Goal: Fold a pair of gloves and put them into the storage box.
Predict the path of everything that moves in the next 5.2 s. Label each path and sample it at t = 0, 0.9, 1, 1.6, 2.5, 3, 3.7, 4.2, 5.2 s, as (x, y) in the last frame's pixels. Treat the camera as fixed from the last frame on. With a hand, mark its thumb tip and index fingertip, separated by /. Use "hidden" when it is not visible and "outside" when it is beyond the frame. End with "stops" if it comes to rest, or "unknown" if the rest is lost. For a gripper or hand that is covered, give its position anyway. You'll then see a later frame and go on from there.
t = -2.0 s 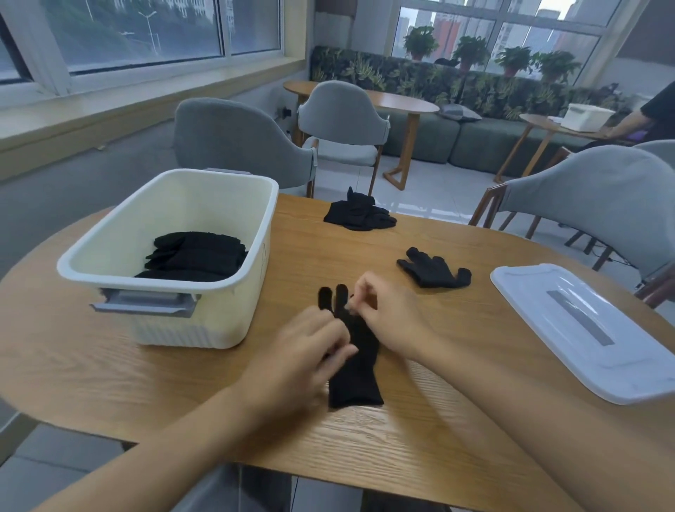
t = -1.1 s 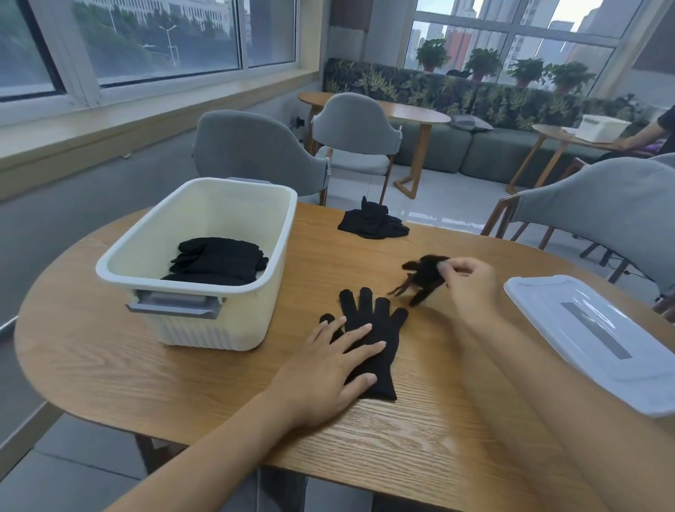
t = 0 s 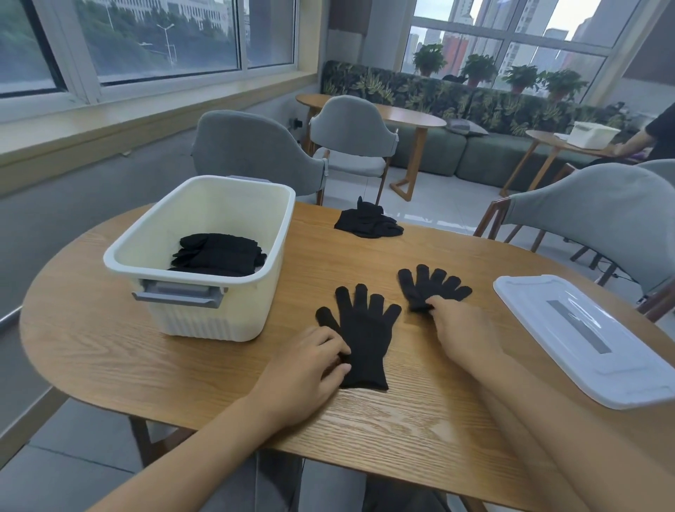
black knit glove: (431, 290) (361, 326) (360, 327) (363, 329) (365, 332) (364, 334) (365, 337) (364, 336) (370, 332)
left hand: (349, 361)/(352, 348) (350, 370)/(353, 346) (349, 371)/(352, 349) (350, 373)/(351, 355) (357, 376)/(364, 356) (365, 384)/(366, 355) (356, 380)/(354, 368) (360, 383)/(354, 367) (368, 383)/(360, 347)
right hand: (436, 307)/(429, 303) (382, 364)/(370, 341) (381, 365)/(369, 342) (377, 377)/(366, 353) (382, 342)/(366, 323) (363, 332)/(349, 305) (403, 344)/(385, 331) (386, 317)/(378, 310) (372, 355)/(370, 353)

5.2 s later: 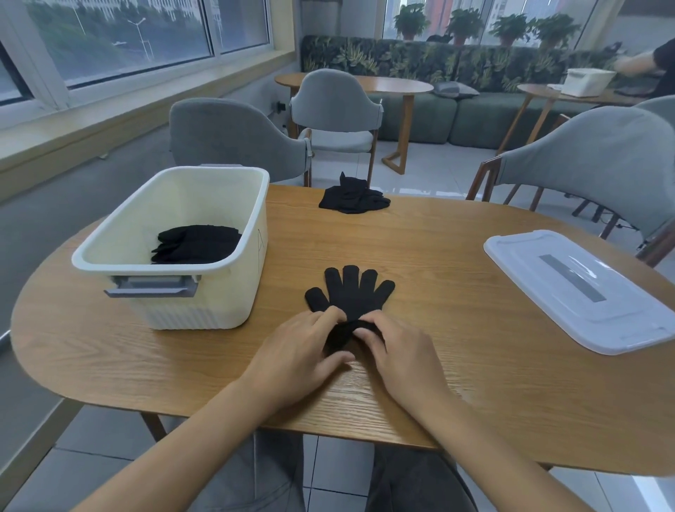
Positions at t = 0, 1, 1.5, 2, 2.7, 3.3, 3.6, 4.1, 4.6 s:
black knit glove: (350, 306) (351, 300) (352, 302) (350, 305) (358, 309) (359, 302) (359, 301) (358, 295) (363, 295)
black knit glove: (350, 304) (350, 298) (352, 300) (351, 303) (358, 306) (359, 299) (358, 298) (357, 292) (363, 292)
left hand: (356, 354)/(346, 321) (341, 314)/(339, 318) (349, 337)/(348, 312) (340, 327)/(343, 310) (351, 306)/(338, 294) (346, 304)/(349, 303) (348, 333)/(347, 306) (341, 301)/(345, 296) (347, 281)/(343, 277)
right hand: (359, 327)/(357, 325) (352, 332)/(350, 321) (366, 333)/(358, 309) (368, 320)/(365, 318) (369, 314)/(382, 317) (369, 326)/(364, 304) (370, 322)/(369, 309) (366, 313)/(367, 298) (366, 285)/(370, 291)

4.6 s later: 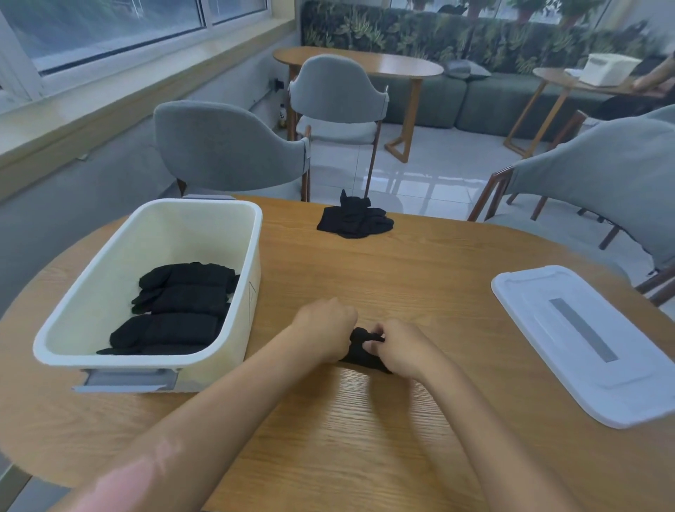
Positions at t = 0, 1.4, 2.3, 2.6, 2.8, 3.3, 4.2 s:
black knit glove: (363, 350) (315, 285) (151, 330) (149, 345) (155, 347) (148, 342) (148, 342)
black knit glove: (363, 348) (316, 283) (153, 329) (151, 343) (157, 345) (150, 340) (150, 340)
left hand: (346, 332)/(342, 325) (312, 264)/(322, 256) (153, 312)/(162, 301) (152, 343)/(161, 330) (154, 351)/(160, 344) (168, 297)/(174, 284) (326, 311)/(318, 290)
right hand: (367, 340)/(370, 343) (334, 277)/(329, 267) (172, 319)/(182, 304) (181, 344)/(185, 337) (193, 336)/(188, 345) (173, 280)/(175, 282) (372, 282)/(366, 282)

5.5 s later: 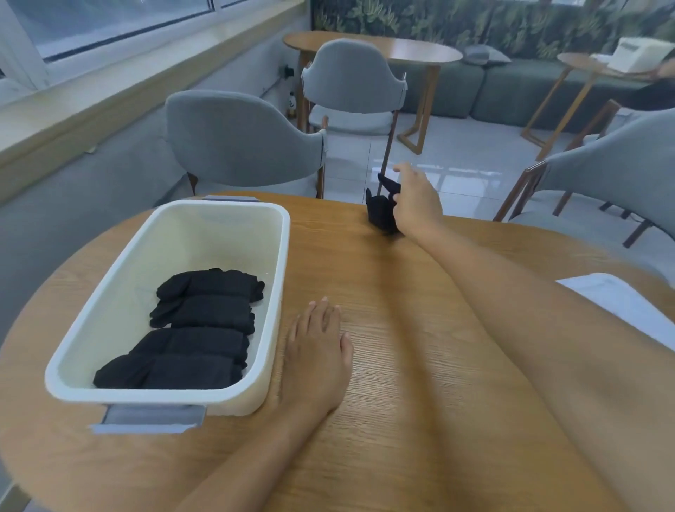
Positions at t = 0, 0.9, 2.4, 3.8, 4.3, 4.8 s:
black knit glove: (392, 196) (416, 327) (400, 342) stops
black knit glove: (381, 214) (381, 214) (381, 214) (385, 217) (434, 237) (466, 241)
left hand: (343, 331)/(335, 304) (344, 333)/(335, 306) (343, 333)/(334, 307) (342, 334)/(334, 308) (343, 335)/(335, 307) (350, 337)/(350, 312)
right hand: (405, 198)/(397, 175) (445, 351)/(431, 344) (432, 345)/(420, 338) (382, 203)/(386, 190) (439, 217)/(441, 225) (476, 196)/(480, 187)

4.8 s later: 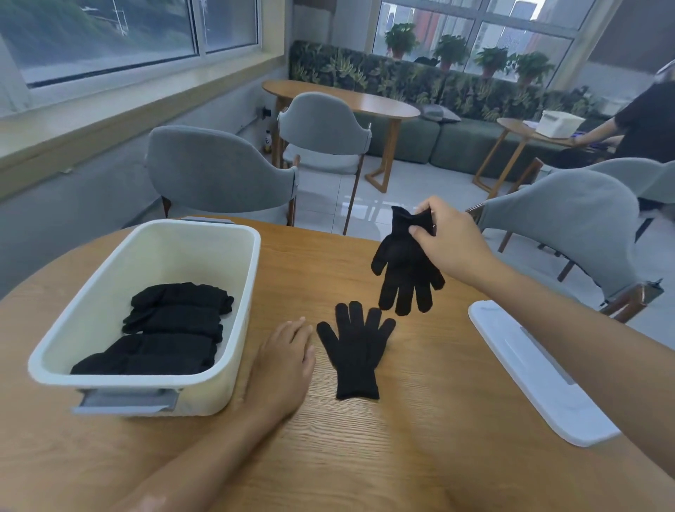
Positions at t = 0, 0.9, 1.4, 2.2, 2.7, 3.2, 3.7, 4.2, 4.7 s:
black knit glove: (407, 261) (359, 331) (360, 337) (361, 341) (361, 341) (358, 343) stops
left hand: (310, 344)/(312, 323) (347, 386)/(350, 366) (338, 381)/(342, 369) (341, 383)/(347, 368) (335, 370)/(342, 356) (354, 380)/(360, 359) stops
right hand: (413, 225)/(416, 218) (364, 366)/(358, 355) (379, 371)/(369, 359) (380, 380)/(375, 366) (376, 395)/(368, 382) (370, 342)/(358, 323) (368, 343)/(349, 314) (369, 333)/(356, 307) (366, 335)/(364, 306)

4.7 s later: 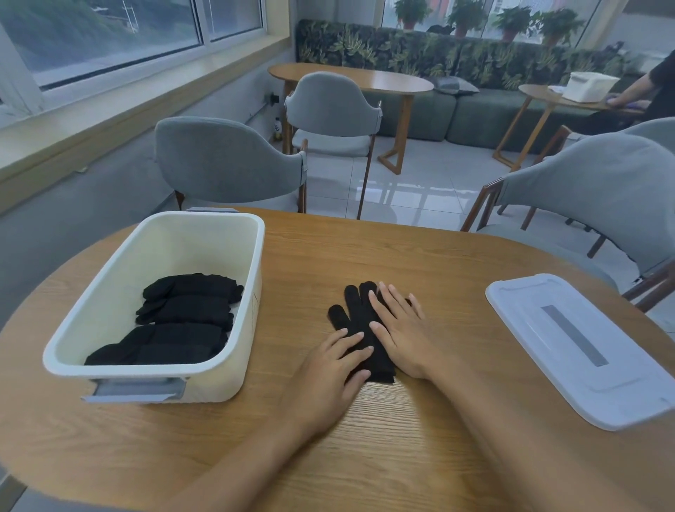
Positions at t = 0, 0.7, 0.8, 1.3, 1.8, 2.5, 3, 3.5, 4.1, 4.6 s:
black knit glove: (366, 335) (374, 329) (376, 330) (375, 331) (375, 326) (373, 324) (373, 327) (377, 334) (376, 324) (378, 322)
black knit glove: (365, 330) (374, 326) (376, 326) (375, 327) (375, 323) (373, 321) (373, 325) (377, 332) (376, 322) (378, 320)
left hand: (369, 368)/(372, 341) (365, 367)/(367, 362) (366, 365)/(366, 360) (368, 377)/(369, 359) (363, 338)/(362, 325) (360, 339)/(366, 332) (369, 360)/(369, 334) (360, 350)/(367, 337) (369, 322)/(366, 310) (366, 326)/(372, 317)
right hand: (376, 320)/(375, 290) (390, 382)/(385, 347) (385, 382)/(383, 347) (388, 375)/(383, 356) (384, 338)/(391, 343) (385, 361)/(378, 344) (388, 366)/(382, 348) (390, 365)/(386, 342) (386, 326)/(391, 320) (392, 357)/(382, 327)

